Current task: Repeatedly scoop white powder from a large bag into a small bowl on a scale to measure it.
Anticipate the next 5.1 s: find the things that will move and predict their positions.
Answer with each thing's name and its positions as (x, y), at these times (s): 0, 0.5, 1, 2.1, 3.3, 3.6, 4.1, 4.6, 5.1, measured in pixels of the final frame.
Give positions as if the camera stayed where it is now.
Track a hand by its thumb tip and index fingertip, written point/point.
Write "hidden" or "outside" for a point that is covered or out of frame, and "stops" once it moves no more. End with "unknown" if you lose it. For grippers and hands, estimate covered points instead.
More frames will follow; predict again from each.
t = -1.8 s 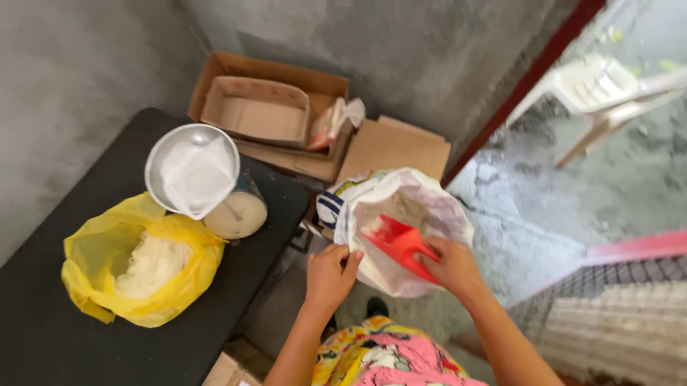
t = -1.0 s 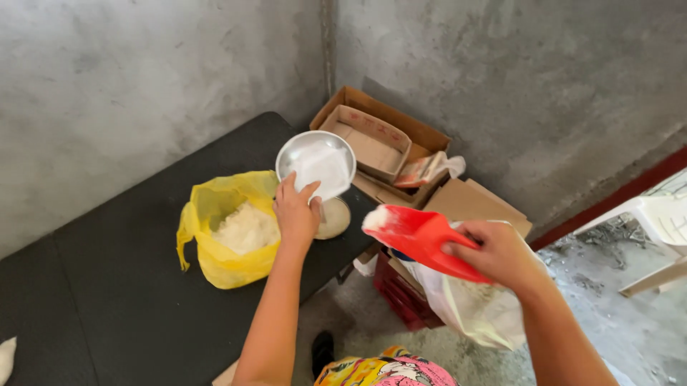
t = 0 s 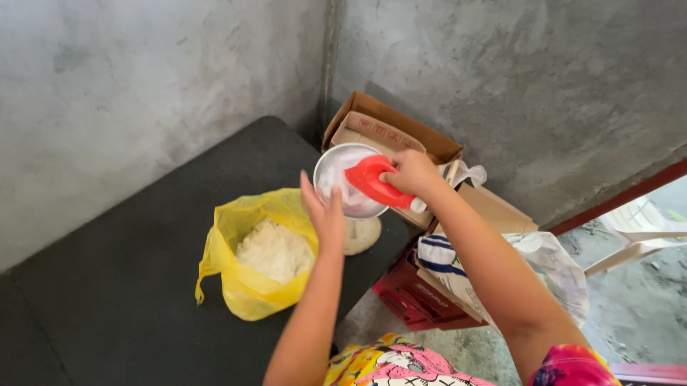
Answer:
red plastic scoop: (376, 180) (386, 187) (398, 179) (427, 192) (571, 323) (553, 312) (538, 295) (528, 292) (574, 309)
small clear plastic bag: (341, 178) (345, 176) (349, 174) (361, 175) stops
left hand: (338, 190)/(307, 172) (335, 186)/(361, 183) (331, 192)/(361, 189) (358, 211)/(349, 194) (538, 316)/(521, 304) (541, 316)/(534, 319) (538, 310)/(531, 311) (541, 309)/(531, 312) (547, 309)/(533, 312)
right hand: (383, 178)/(390, 173) (393, 185)/(395, 177) (406, 177)/(408, 160) (441, 197)/(446, 187) (571, 337)/(574, 328) (554, 321)/(555, 315) (537, 308)/(542, 303) (527, 303)/(532, 297) (577, 323)/(579, 315)

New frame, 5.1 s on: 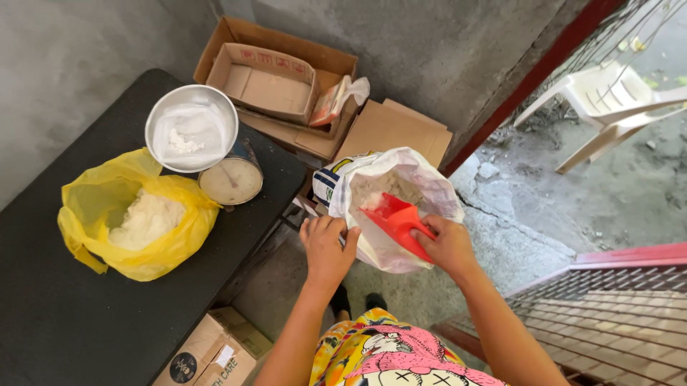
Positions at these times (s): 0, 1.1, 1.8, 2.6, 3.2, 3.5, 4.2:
red plastic scoop: (398, 222) (239, 179) (161, 129) (323, 181) (399, 218) stops
large white powder sack: (391, 208) (391, 208) (391, 208) (391, 208) (394, 208) (397, 205) (396, 193)
small clear plastic bag: (189, 134) (189, 134) (203, 139) stops
left hand: (358, 230)/(345, 235) (177, 187)/(165, 164) (170, 163)/(167, 134) (248, 168)/(239, 145) (358, 203)/(345, 186) (350, 200)/(344, 191) (336, 184)/(336, 180)
right hand: (414, 233)/(421, 225) (271, 180)/(280, 169) (192, 135)/(197, 129) (362, 195)/(370, 192) (433, 204)/(453, 188) (454, 184)/(462, 195) (450, 168)/(469, 151)

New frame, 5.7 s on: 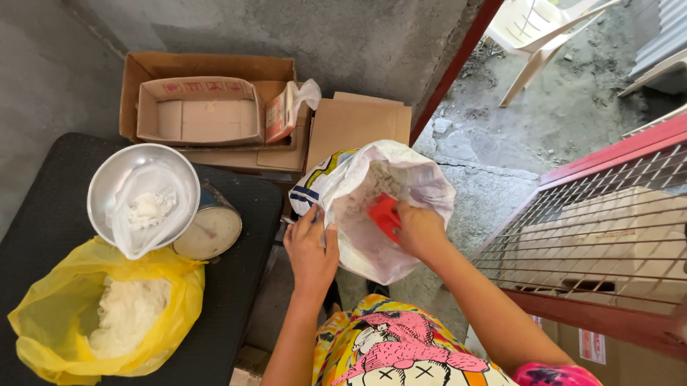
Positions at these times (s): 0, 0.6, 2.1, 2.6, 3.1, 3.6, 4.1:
red plastic scoop: (385, 216) (371, 209) (367, 259) (171, 263) (79, 251) (68, 248) (219, 228)
small clear plastic bag: (147, 206) (147, 206) (147, 206) (147, 206) (134, 206) stops
left hand: (332, 228)/(323, 214) (331, 221)/(316, 207) (265, 272)/(245, 256) (135, 270)/(122, 253) (112, 246)/(95, 222) (116, 247)/(91, 222) (106, 286)/(73, 269)
right hand: (394, 229)/(400, 206) (386, 224)/(388, 211) (406, 257)/(410, 241) (216, 239)/(219, 220) (115, 225)/(118, 224) (110, 222)/(112, 223) (251, 211)/(252, 209)

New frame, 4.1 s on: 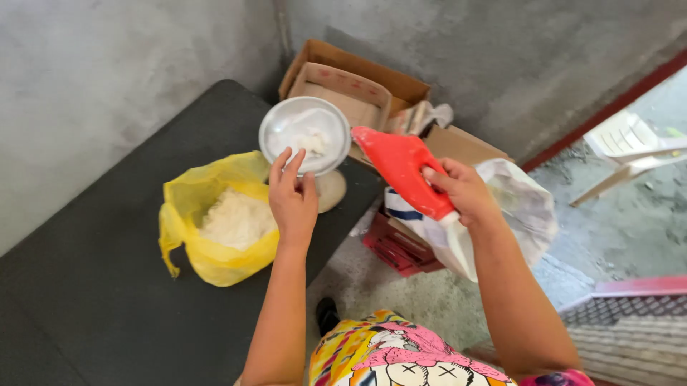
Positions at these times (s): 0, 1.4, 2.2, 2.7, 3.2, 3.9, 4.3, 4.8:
red plastic scoop: (405, 169) (478, 242) (487, 233) (527, 233) (463, 209) (310, 135) (335, 128) (495, 183)
left hand: (309, 175)/(303, 151) (464, 237)/(474, 205) (471, 232)/(475, 201) (465, 225)/(463, 199) (363, 199)/(355, 175) (295, 158)/(290, 137) (297, 159)/(289, 136) (410, 186)/(407, 159)
right hand: (426, 170)/(423, 170) (487, 256)/(494, 248) (497, 244)/(503, 239) (551, 253)/(550, 245) (495, 221)/(496, 213) (324, 129)/(327, 130) (354, 135)/(358, 124) (527, 195)/(532, 188)

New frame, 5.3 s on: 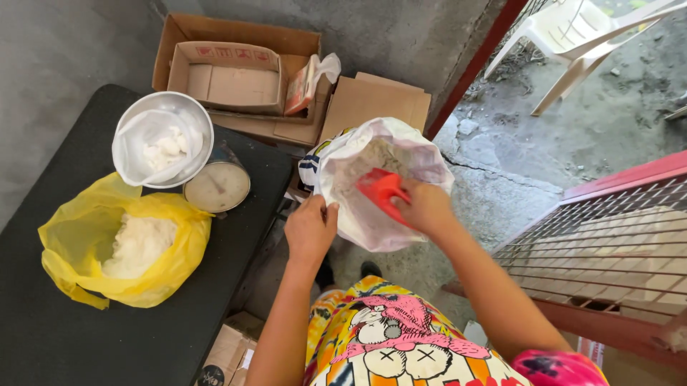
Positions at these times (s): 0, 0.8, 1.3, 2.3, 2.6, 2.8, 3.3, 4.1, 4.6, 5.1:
red plastic scoop: (384, 192) (387, 210) (370, 199) (381, 200) (290, 185) (200, 168) (115, 150) (249, 157) (419, 201) (349, 188)
small clear plastic bag: (159, 146) (159, 146) (159, 146) (159, 146) (159, 146) (159, 146) (143, 148) (153, 151) stops
left hand: (336, 204)/(323, 213) (345, 206)/(331, 215) (348, 209)/(335, 218) (300, 202)/(293, 205) (188, 203)/(181, 202) (130, 200)/(108, 185) (133, 182)/(116, 161) (165, 195)/(144, 174) (347, 215)/(329, 229) (347, 220)/(338, 233)
right hand: (394, 203)/(400, 190) (395, 216)/(405, 210) (381, 209)/(384, 198) (411, 215)/(413, 200) (320, 189)/(326, 170) (229, 170)/(234, 152) (136, 144)/(139, 144) (278, 166)/(288, 152) (437, 207)/(445, 200) (356, 194)/(354, 192)

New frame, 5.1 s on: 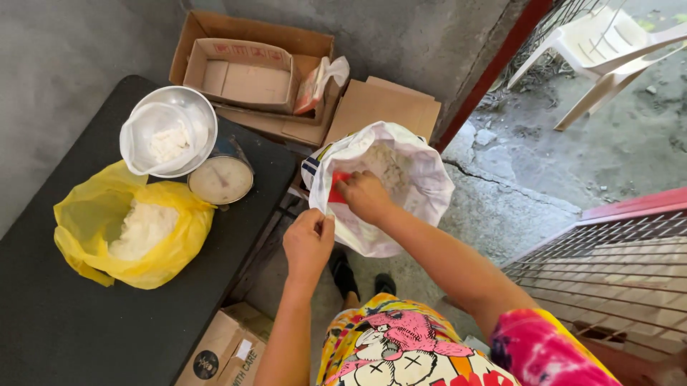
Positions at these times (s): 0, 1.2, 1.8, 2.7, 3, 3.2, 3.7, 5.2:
red plastic scoop: (340, 187) (376, 216) (351, 213) (388, 218) (361, 207) (298, 192) (144, 143) (386, 214)
small clear plastic bag: (161, 138) (161, 138) (161, 138) (161, 138) (161, 138) (161, 138) (150, 146) (141, 143)
left hand: (330, 216)/(320, 228) (324, 216)/(314, 225) (325, 220)/(315, 229) (330, 220)/(320, 230) (280, 213)/(273, 223) (214, 205)/(207, 207) (148, 182)/(131, 159) (326, 225)/(304, 197)
right hand: (347, 193)/(346, 190) (389, 218)/(392, 212) (358, 216)/(364, 209) (413, 230)/(418, 220) (393, 217)/(397, 202) (322, 197)/(332, 181) (164, 140)/(160, 130) (400, 228)/(408, 210)

